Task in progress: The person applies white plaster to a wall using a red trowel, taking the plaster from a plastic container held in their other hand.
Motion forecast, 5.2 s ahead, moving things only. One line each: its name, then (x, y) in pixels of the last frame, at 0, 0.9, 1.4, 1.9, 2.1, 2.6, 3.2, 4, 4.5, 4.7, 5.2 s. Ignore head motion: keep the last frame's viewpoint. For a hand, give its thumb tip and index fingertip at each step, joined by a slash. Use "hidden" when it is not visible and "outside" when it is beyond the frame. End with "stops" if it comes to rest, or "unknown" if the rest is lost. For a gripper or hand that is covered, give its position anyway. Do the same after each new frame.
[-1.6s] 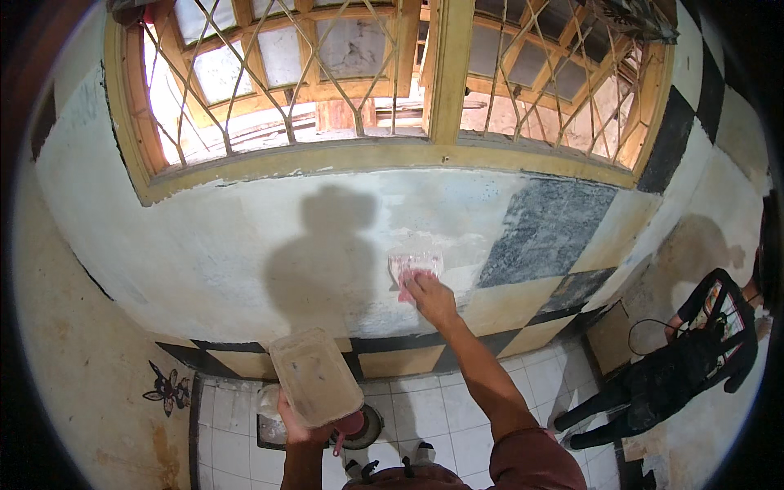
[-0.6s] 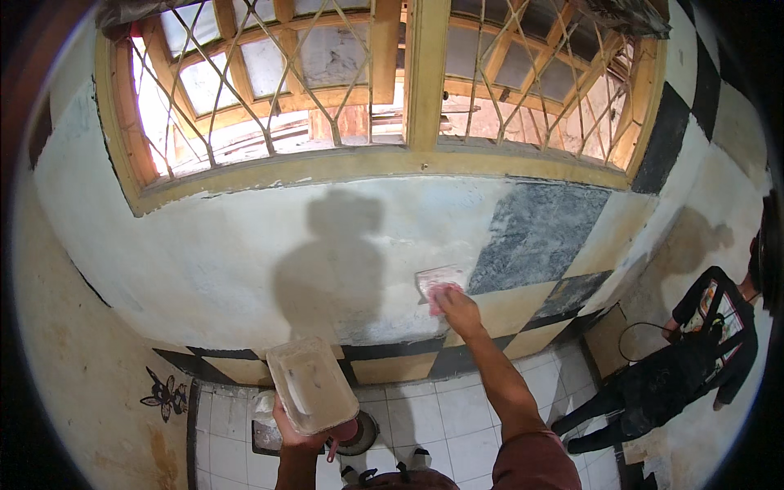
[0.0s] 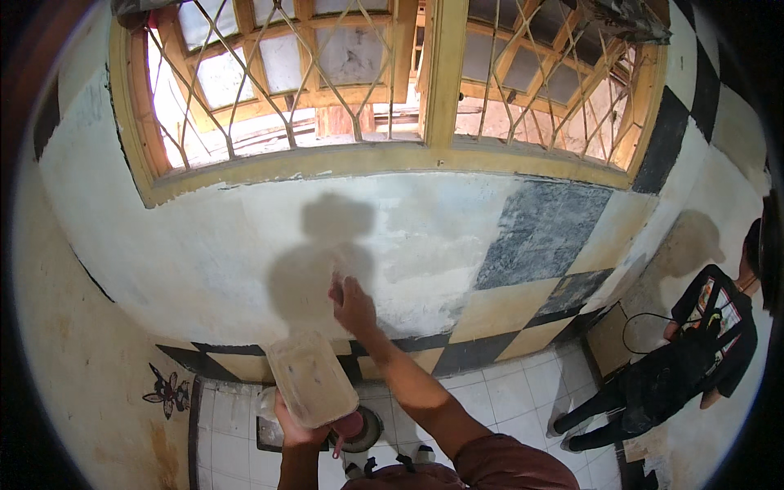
red plaster trowel: (337, 277) (353, 299) (391, 365) (391, 368) (380, 362) (383, 354) (409, 344) (476, 271) (442, 279) (427, 253) (516, 256)
clear plastic plaster container: (312, 380) (312, 382) (358, 368) (370, 364) (373, 367) (382, 364) (388, 358) (361, 364) (333, 368) (347, 361) (329, 367)
left hand: (299, 389)/(307, 366) (288, 394)/(306, 364) (338, 366)/(359, 348) (341, 355)/(369, 342) (356, 362)/(374, 346) (352, 349)/(380, 343) (360, 345)/(384, 340) (333, 357)/(352, 343) (308, 372)/(325, 353) (312, 369)/(337, 353) (356, 390)/(330, 357)
right hand: (339, 293)/(344, 283) (360, 303)/(360, 293) (409, 355)/(401, 353) (400, 359)/(398, 360) (385, 355)/(382, 354) (389, 348)/(385, 346) (419, 337)/(413, 332) (459, 279)/(468, 275) (437, 297)/(439, 289) (422, 279)/(424, 270) (509, 266)/(512, 267)

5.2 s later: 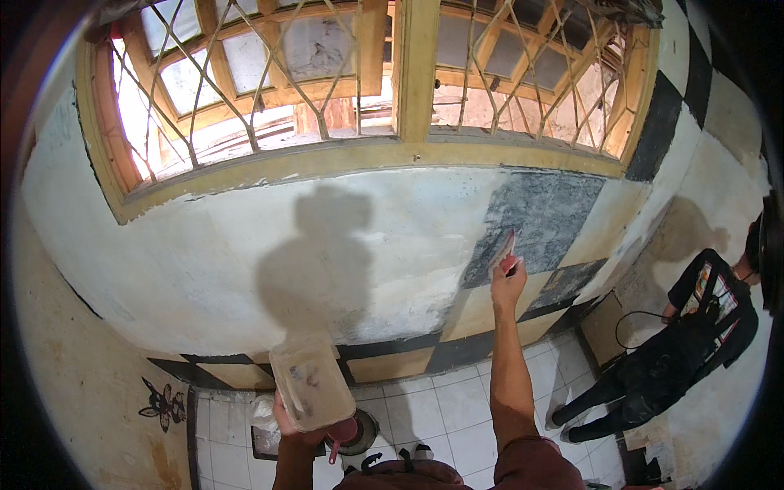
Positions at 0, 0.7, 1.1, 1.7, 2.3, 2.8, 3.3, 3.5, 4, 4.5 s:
red plaster trowel: (505, 254) (295, 282) (497, 256) (346, 297) (486, 224) (457, 291) (447, 294) (420, 273) (418, 306) (418, 306)
clear plastic plaster container: (311, 381) (250, 409) (274, 398) (273, 398) (288, 395) (298, 393) (295, 396) (288, 398) stops
left hand: (340, 404)/(313, 369) (260, 427)/(246, 397) (291, 416)/(270, 386) (272, 410)/(270, 382) (278, 403)/(286, 377) (314, 411)/(293, 378) (297, 408)/(291, 381) (283, 405)/(285, 383) (279, 403)/(283, 382) (265, 395)/(283, 379)
right hand: (498, 264)/(501, 265) (299, 297)/(305, 289) (483, 265)/(491, 257) (348, 304)/(351, 290) (482, 218)/(487, 220) (462, 285)/(467, 282) (449, 294)/(451, 291) (425, 264)/(427, 263) (416, 296)/(417, 298) (420, 297)/(423, 300)

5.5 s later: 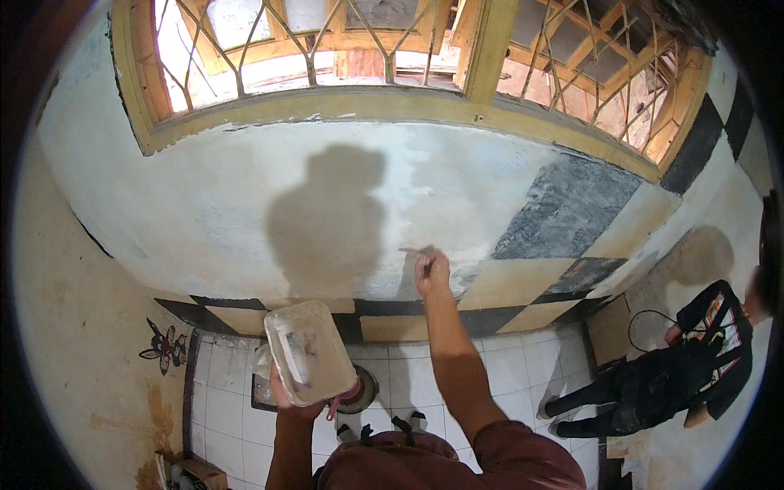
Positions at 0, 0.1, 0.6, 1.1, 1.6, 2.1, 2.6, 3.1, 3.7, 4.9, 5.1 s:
red plaster trowel: (425, 255) (437, 236) (443, 248) (431, 256) (456, 271) (469, 256) (473, 238) (506, 231) (470, 217) (482, 238) (513, 174)
left hand: (279, 354)/(303, 336) (276, 352)/(300, 333) (283, 354)/(305, 335) (273, 356)/(298, 336) (294, 360)/(308, 338) (292, 356)/(309, 336) (291, 357)/(304, 335) (284, 355)/(311, 336) (284, 359)/(309, 340) (319, 372)/(316, 339) (339, 375)/(320, 342)
right hand: (434, 248)/(438, 254) (437, 237)/(442, 242) (441, 252)/(444, 251) (430, 249)/(430, 250) (459, 263)/(459, 263) (469, 247)/(470, 249) (480, 236)/(478, 238) (511, 235)/(513, 234) (465, 209)/(471, 210) (491, 226)/(488, 234) (524, 167)/(523, 175)

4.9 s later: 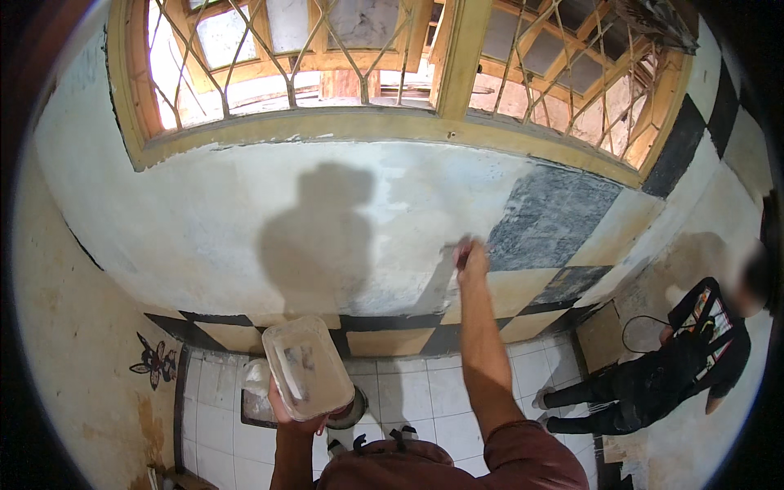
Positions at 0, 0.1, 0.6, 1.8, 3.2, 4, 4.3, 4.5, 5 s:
red plaster trowel: (464, 251) (492, 187) (422, 218) (390, 347) (367, 323) (425, 297) (444, 279) (438, 270) (422, 290)
clear plastic plaster container: (307, 367) (305, 367) (304, 367) (353, 346) (367, 333) (387, 310) (394, 303) (388, 299) (346, 296)
left hand: (301, 384)/(299, 352) (321, 387)/(303, 355) (285, 370)/(304, 349) (321, 335)/(348, 319) (332, 312)/(361, 303) (358, 305)/(381, 291) (360, 295)/(385, 279) (356, 293)/(381, 279) (319, 282)/(347, 276)
right hand: (473, 240)/(470, 247) (503, 179)/(502, 187) (418, 221)/(425, 224) (403, 339)/(397, 335) (374, 314)/(367, 315) (436, 286)/(429, 285) (456, 278)/(449, 274) (448, 277)/(444, 272) (424, 296)/(424, 296)

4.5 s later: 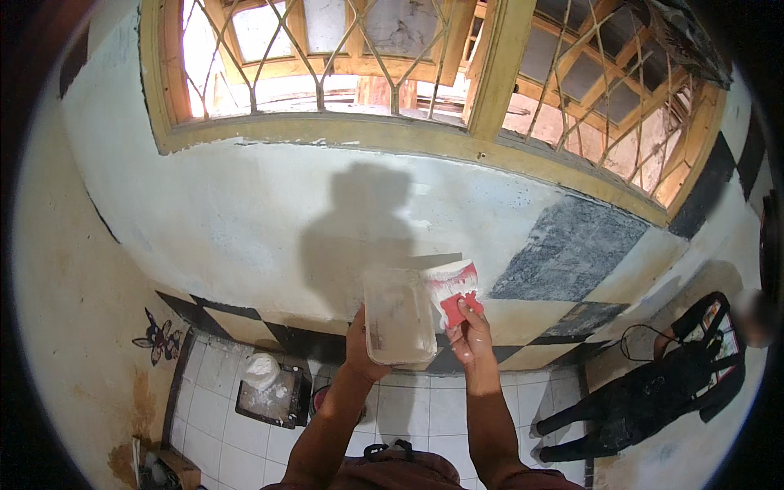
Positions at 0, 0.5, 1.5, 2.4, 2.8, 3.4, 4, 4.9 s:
red plaster trowel: (454, 292) (435, 308) (470, 279) (493, 315) (504, 284) (487, 284) (446, 282) (386, 301)
clear plastic plaster container: (399, 315) (357, 306) (357, 312) (358, 311) (356, 309) (364, 312) (358, 312) (317, 319)
left hand: (368, 305)/(394, 294) (332, 288)/(361, 286) (326, 298)/(356, 293) (329, 298)/(357, 292) (324, 297)/(355, 292) (333, 299)/(362, 292) (331, 301)/(355, 293) (285, 307)/(312, 301)
right hand: (463, 300)/(460, 294) (437, 315)/(436, 314) (479, 272)/(474, 277) (502, 303)/(497, 308) (513, 279)/(510, 283) (495, 280)/(497, 279) (441, 296)/(448, 288) (385, 311)/(390, 308)

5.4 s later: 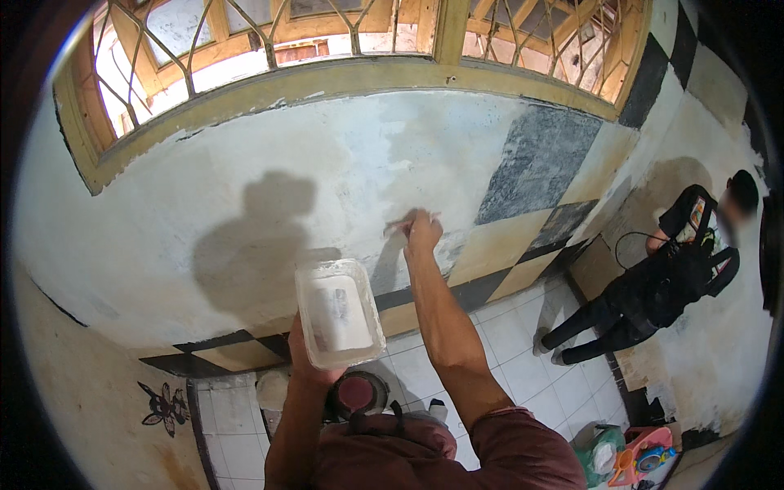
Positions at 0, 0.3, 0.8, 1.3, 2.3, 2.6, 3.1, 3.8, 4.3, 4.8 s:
red plaster trowel: (412, 223) (433, 264) (466, 243) (364, 259) (427, 208) (511, 219) (380, 278) (384, 253) (456, 247) (431, 274)
clear plastic plaster container: (339, 312) (331, 316) (320, 325) (313, 321) (319, 318) (318, 323) (340, 311) (356, 300) (390, 287) (392, 285)
left hand: (302, 308)/(330, 291) (297, 310)/(323, 295) (282, 322)/(306, 304) (278, 325)/(301, 305) (282, 323)/(306, 300) (286, 327)/(308, 302) (303, 315)/(324, 295) (318, 301)/(344, 281) (356, 279)/(377, 265) (355, 276)/(388, 265)
right hand: (420, 218)/(419, 220) (432, 249)/(427, 252) (464, 248)/(467, 248) (368, 271)/(371, 263) (438, 212)/(439, 211) (501, 226)/(506, 223) (381, 277)/(384, 277) (385, 259)/(387, 254) (477, 239)/(474, 232) (440, 255)/(440, 259)

